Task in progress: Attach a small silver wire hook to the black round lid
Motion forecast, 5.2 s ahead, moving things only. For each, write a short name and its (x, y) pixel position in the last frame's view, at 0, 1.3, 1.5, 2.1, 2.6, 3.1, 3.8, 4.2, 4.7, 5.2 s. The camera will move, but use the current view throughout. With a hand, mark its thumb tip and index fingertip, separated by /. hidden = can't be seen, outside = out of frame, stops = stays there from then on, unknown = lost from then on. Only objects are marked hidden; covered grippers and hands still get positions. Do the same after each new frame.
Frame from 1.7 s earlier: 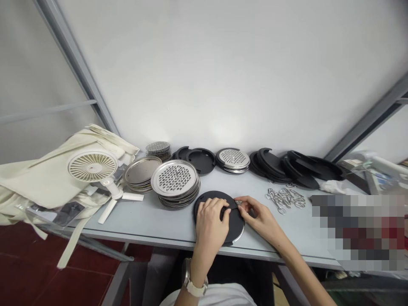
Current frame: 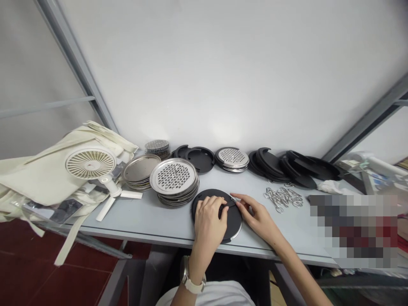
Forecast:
right hand: (239, 203)/(232, 193) (238, 204)/(234, 197) (239, 203)/(234, 197) (240, 200)/(229, 195) (239, 203)/(231, 197) (239, 203)/(231, 196) (239, 201)/(236, 199) (242, 199)/(237, 200) (239, 200)/(232, 197) (239, 201)/(233, 194)

